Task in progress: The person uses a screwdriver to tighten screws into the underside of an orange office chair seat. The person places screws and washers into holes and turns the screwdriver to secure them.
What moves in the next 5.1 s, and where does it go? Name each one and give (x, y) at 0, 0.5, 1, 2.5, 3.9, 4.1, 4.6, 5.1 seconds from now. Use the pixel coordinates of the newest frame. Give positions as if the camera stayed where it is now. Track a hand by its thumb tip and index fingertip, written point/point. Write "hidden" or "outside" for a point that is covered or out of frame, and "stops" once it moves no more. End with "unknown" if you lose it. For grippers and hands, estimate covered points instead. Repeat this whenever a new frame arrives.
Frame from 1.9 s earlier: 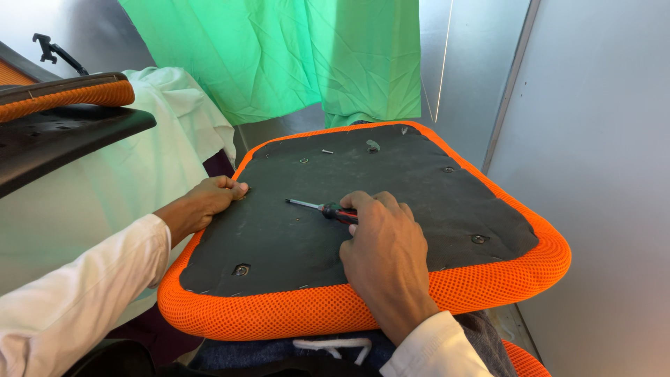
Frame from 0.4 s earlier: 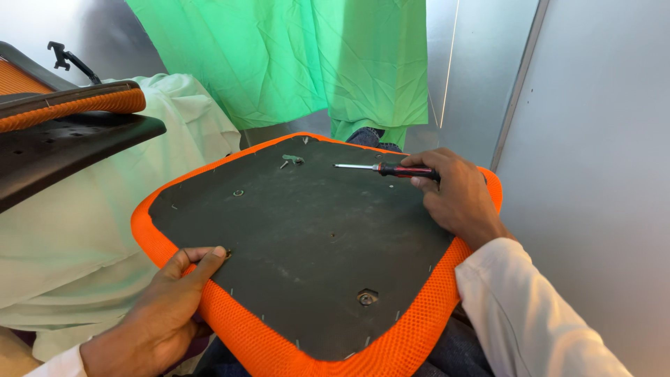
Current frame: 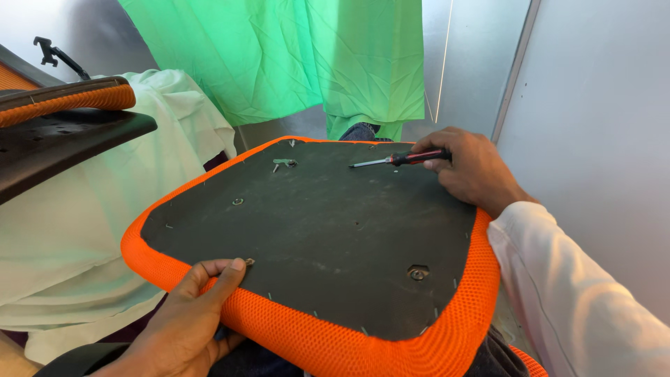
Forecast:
orange office chair seat: (319, 236) (357, 229) (368, 225) stops
red and black screwdriver: (403, 158) (398, 177) (384, 190) (401, 181) (381, 160) (365, 159) (376, 150) (375, 146)
left hand: (237, 261)/(240, 271) (296, 271)/(302, 278) (316, 264)/(322, 275) (334, 246)/(335, 240) (332, 248)/(340, 240) (330, 251)/(338, 242) (331, 247)/(339, 234) (333, 251)/(342, 239)
right hand: (428, 165)/(415, 150) (418, 185)/(410, 166) (396, 203)/(407, 179) (442, 155)/(444, 153) (401, 129)/(455, 117) (375, 132)/(421, 91) (384, 124)/(447, 74) (386, 122)/(440, 74)

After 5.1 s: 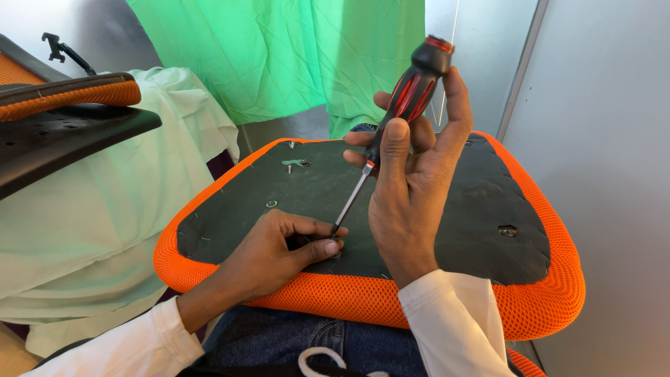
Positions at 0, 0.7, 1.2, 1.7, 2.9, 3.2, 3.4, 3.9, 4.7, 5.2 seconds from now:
red and black screwdriver: (382, 143) (338, 129) (327, 136) (339, 132) stops
black screw: (333, 237) (335, 233) (334, 233) (340, 248) stops
left hand: (336, 248)/(345, 237) (338, 240)/(344, 240) (338, 242)/(345, 237) (349, 239)/(336, 245) (342, 232)/(352, 223) (345, 237)/(347, 227) (343, 237)/(347, 222) (339, 234)/(353, 225) stops
right hand: (394, 121)/(447, 74) (336, 144)/(358, 85) (311, 157)/(332, 110) (339, 142)/(324, 122) (353, 134)/(320, 126) (332, 143)/(316, 135) (329, 143)/(320, 138) (332, 141)/(330, 140) (322, 148)/(332, 141) (333, 142)/(322, 134)

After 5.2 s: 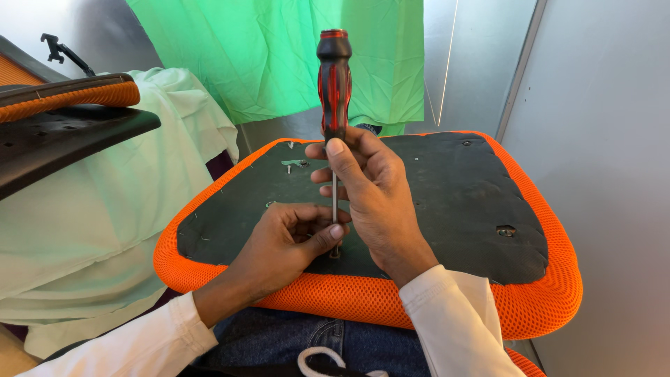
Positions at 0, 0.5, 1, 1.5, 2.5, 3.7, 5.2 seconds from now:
right hand: (332, 142)/(321, 135) (339, 140)/(320, 131) (320, 151)/(332, 131) (337, 145)/(332, 132) (321, 151)/(334, 132) (349, 146)/(326, 129) (340, 147)/(331, 141)

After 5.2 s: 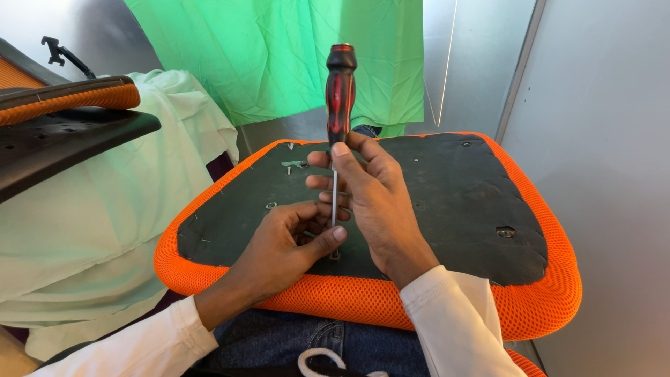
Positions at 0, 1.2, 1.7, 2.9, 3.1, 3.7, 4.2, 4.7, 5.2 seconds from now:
red and black screwdriver: (337, 140) (336, 143) (346, 141) (332, 144) (331, 144) (345, 146) (340, 145) (359, 145) (345, 148)
right hand: (338, 146)/(329, 141) (346, 142)/(323, 149) (339, 144)/(326, 151) (314, 160)/(327, 151) (328, 149)/(323, 145) (320, 154)/(324, 150) (327, 149)/(332, 147) (355, 139)/(336, 137) (324, 154)/(333, 155)

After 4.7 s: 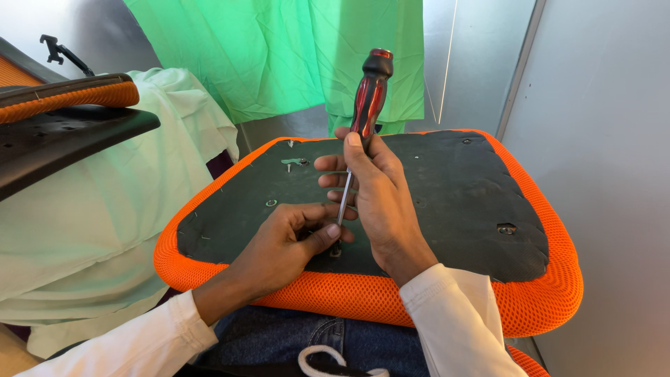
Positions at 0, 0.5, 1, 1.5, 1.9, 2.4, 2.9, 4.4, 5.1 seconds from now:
red and black screwdriver: (359, 141) (345, 144) (335, 142) (329, 145) (335, 145) (347, 146) (339, 146) (345, 144) (334, 146)
left hand: (341, 229)/(357, 221) (343, 238)/(347, 225) (337, 231)/(353, 229) (339, 236)/(347, 232) (342, 235)/(352, 234) (339, 234)/(355, 225) (341, 236)/(348, 217) (339, 235)/(354, 223) (338, 235)/(355, 229)
right hand: (355, 135)/(336, 134) (324, 151)/(333, 152) (337, 144)/(321, 147) (308, 158)/(325, 153) (341, 148)/(322, 146) (331, 147)/(329, 152) (318, 153)/(330, 150) (338, 143)/(330, 159) (335, 145)/(322, 149)

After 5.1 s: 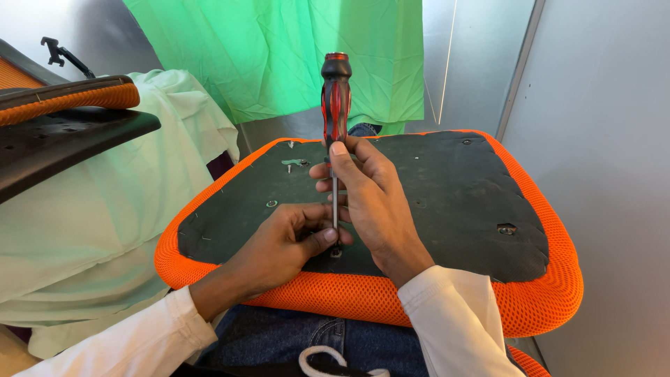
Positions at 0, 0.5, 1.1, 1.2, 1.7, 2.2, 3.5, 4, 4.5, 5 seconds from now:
red and black screwdriver: (335, 146) (341, 146) (326, 150) (323, 150) (331, 150) (330, 149) (329, 150) (340, 151) (351, 154) (332, 153)
right hand: (336, 145)/(323, 149) (331, 148)/(329, 154) (321, 158)/(320, 156) (326, 153)/(318, 151) (312, 160)/(323, 160) (335, 151)/(318, 151) (329, 155)/(323, 153) (344, 154)/(323, 154) (326, 154)/(327, 164) (332, 158)/(323, 154)

